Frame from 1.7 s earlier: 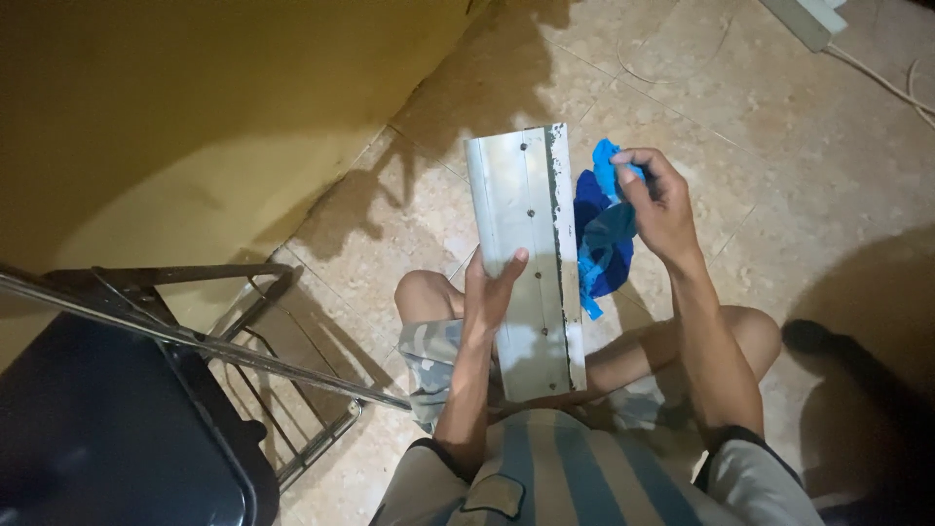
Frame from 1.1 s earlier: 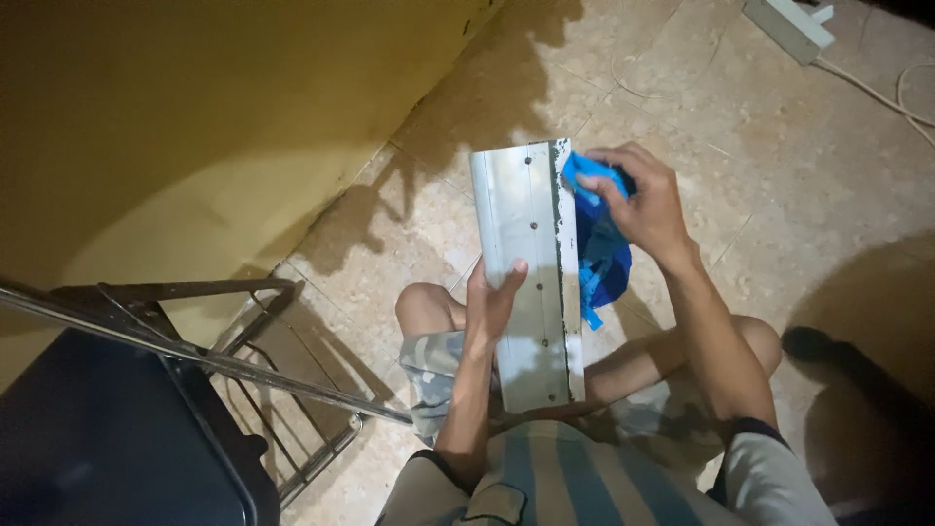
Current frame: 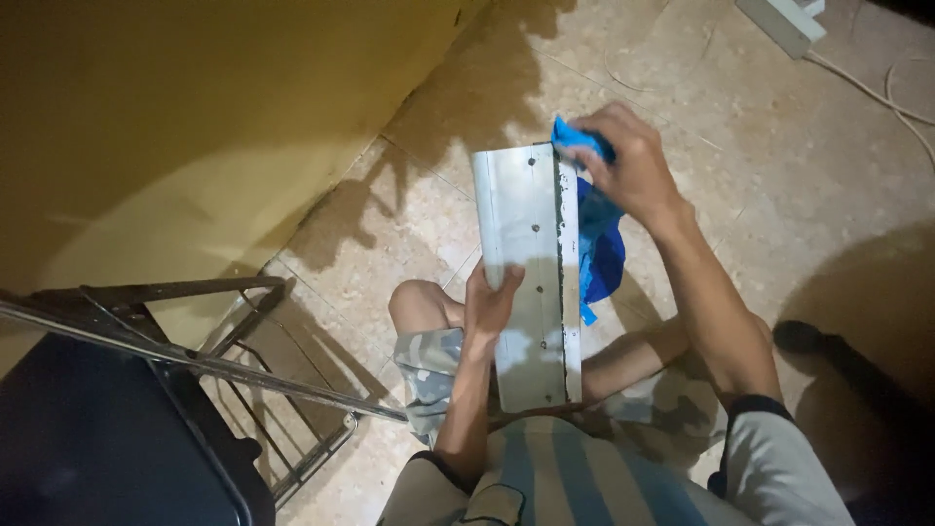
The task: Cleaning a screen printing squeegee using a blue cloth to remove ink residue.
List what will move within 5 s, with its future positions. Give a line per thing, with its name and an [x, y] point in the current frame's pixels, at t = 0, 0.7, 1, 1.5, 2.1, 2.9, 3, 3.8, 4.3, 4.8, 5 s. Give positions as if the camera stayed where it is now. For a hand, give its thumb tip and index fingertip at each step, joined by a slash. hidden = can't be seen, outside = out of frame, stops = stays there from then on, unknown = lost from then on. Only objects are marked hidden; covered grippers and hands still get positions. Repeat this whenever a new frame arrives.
light blue cloth: [587, 149] [587, 147] [582, 167] [583, 139] [574, 197] [573, 155] [570, 195] [579, 157] [577, 176] [578, 215] [577, 170]
left hand: [524, 264]/[520, 267] [521, 262]/[514, 261] [522, 257]/[517, 257] [524, 257]/[517, 258] [519, 255]/[513, 258] [519, 255]/[511, 255] [516, 252]/[510, 254] [519, 259]/[512, 262] [516, 254]/[509, 256] stops
right hand: [565, 149]/[567, 128] [573, 147]/[566, 123] [564, 177]/[558, 157] [564, 141]/[562, 118] [561, 195]/[558, 176] [551, 155]/[554, 135] [555, 208]/[551, 190] [561, 164]/[560, 144] [565, 181]/[567, 160] [569, 226]/[562, 210] [565, 174]/[564, 151]

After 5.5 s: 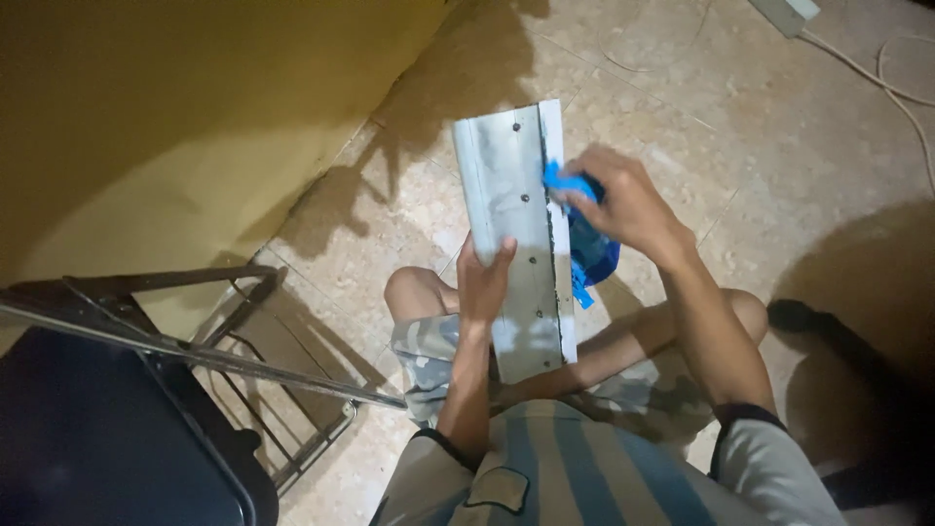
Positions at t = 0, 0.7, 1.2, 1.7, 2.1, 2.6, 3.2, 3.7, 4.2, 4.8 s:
aluminum screen printing squeegee: [520, 244] [522, 244] [515, 240] [508, 237] [508, 232] [508, 228] [503, 218] [500, 197] [503, 179] [498, 165]
light blue cloth: [576, 190] [585, 193] [577, 192] [567, 218] [570, 208] [571, 232] [566, 240] [570, 215] [573, 213] [579, 270]
left hand: [519, 229]/[511, 232] [520, 225]/[510, 229] [509, 225]/[500, 226] [502, 224]/[490, 220] [504, 220]/[487, 217] [501, 218]/[489, 215] [494, 213]/[481, 202] [494, 195]/[482, 183] [494, 178]/[481, 157] [491, 161]/[470, 144]
right hand: [557, 200]/[559, 179] [569, 201]/[567, 179] [561, 200]/[561, 183] [554, 230]/[549, 213] [555, 217]/[554, 200] [566, 247]/[557, 231] [560, 252]/[551, 239] [556, 220]/[551, 200] [562, 214]/[556, 197] [589, 273]/[572, 263]

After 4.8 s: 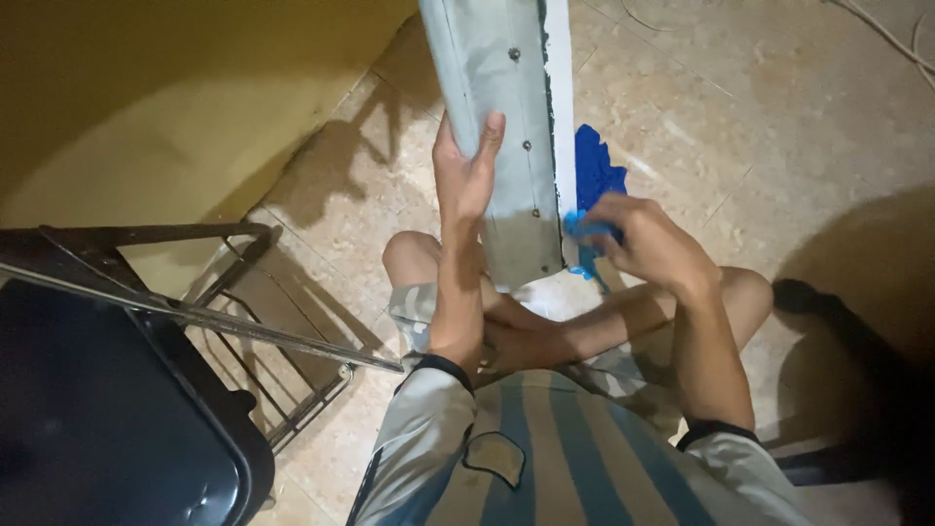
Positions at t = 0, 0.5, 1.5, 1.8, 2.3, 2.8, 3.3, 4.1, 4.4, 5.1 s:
aluminum screen printing squeegee: [511, 115] [513, 102] [519, 65] [496, 55] [449, 132] [443, 160] [471, 170] [499, 197] [499, 207] [508, 218]
light blue cloth: [589, 234] [589, 237] [594, 223] [578, 246] [615, 209] [605, 204] [606, 197] [623, 200] stops
left hand: [504, 110]/[481, 91] [496, 97]/[482, 74] [493, 53]/[478, 38] [470, 43]/[452, 24] [438, 118]/[420, 111] [425, 156]/[416, 145] [452, 167]/[445, 156] [478, 191]/[475, 184] [481, 201]/[473, 194] [495, 208]/[493, 207]
right hand: [599, 237]/[582, 226] [591, 237]/[571, 230] [580, 216]/[583, 199] [588, 240]/[582, 228] [634, 177]/[627, 154] [640, 177]/[617, 138] [631, 181]/[622, 147] [656, 184]/[629, 162] [651, 192]/[638, 174] [646, 187]/[636, 148]

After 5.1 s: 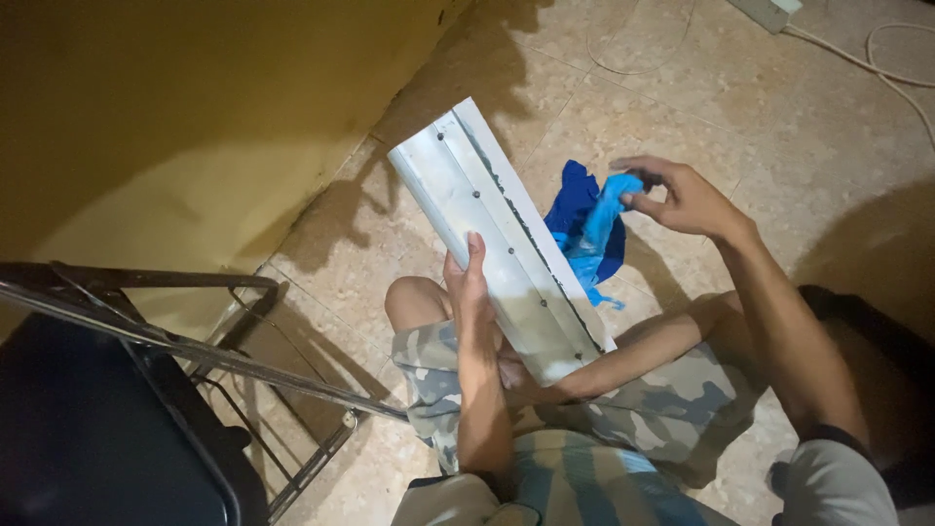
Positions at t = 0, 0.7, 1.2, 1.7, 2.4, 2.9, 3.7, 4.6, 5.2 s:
light blue cloth: [603, 219] [605, 186] [623, 174] [594, 205] [585, 222] [586, 232] [584, 226] [586, 226] [594, 231]
right hand: [627, 199]/[611, 164] [629, 168]/[627, 156] [623, 136]/[635, 124] [602, 224]/[600, 177] [591, 215]/[591, 216] [582, 218]/[580, 199] [589, 237]/[586, 199] [598, 231]/[589, 211] [611, 228]/[597, 221]

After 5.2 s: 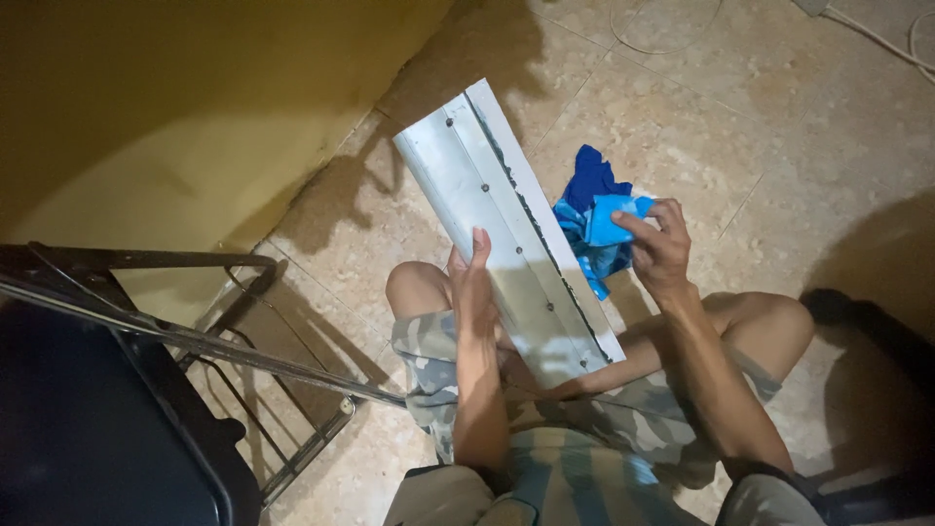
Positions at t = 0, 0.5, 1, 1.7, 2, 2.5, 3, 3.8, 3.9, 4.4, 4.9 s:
aluminum screen printing squeegee: [507, 234] [509, 233] [511, 235] [511, 235] [509, 235] [511, 234] [513, 236] [508, 234] [510, 234] [512, 238] [525, 242]
light blue cloth: [609, 225] [609, 212] [608, 212] [608, 220] [604, 220] [606, 217] [603, 222] [607, 225] [611, 223] [609, 228] [623, 184]
left hand: [478, 222]/[485, 221] [480, 225]/[488, 223] [481, 226]/[491, 227] [483, 223]/[493, 227] [478, 225]/[491, 229] [483, 223]/[489, 226] [487, 222]/[495, 228] [481, 224]/[490, 229] [477, 229]/[486, 234] [491, 228]/[492, 222] [511, 231]/[499, 215]
right hand: [627, 221]/[614, 215] [627, 221]/[617, 196] [624, 227]/[618, 199] [623, 223]/[643, 220] [617, 228]/[639, 213] [609, 235]/[633, 227] [618, 235]/[629, 231] [601, 241]/[642, 210] [605, 242]/[648, 208] [602, 250]/[624, 227] [616, 203]/[640, 186]

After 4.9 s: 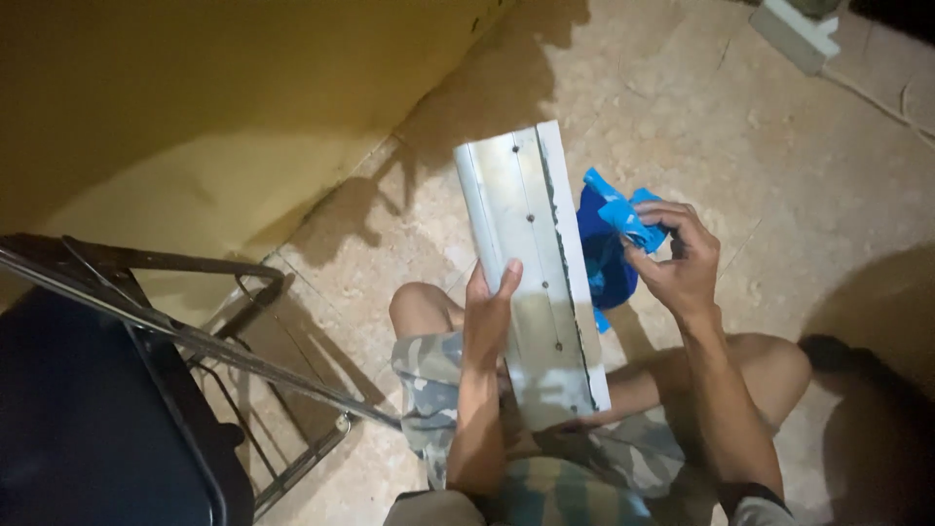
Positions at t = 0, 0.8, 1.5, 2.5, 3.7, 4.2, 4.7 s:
light blue cloth: [627, 219] [629, 149] [619, 157] [629, 153] [614, 208] stops
left hand: [519, 257]/[507, 242] [523, 255]/[521, 243] [538, 267]/[520, 249] [541, 266]/[524, 246] [533, 263]/[516, 251] [529, 264]/[515, 256] [524, 266]/[510, 253]
right hand: [620, 236]/[643, 222] [623, 162]/[632, 143] [613, 178]/[607, 158] [625, 173]/[621, 145] [622, 235]/[596, 216] [625, 231]/[604, 214] [620, 231]/[601, 209]

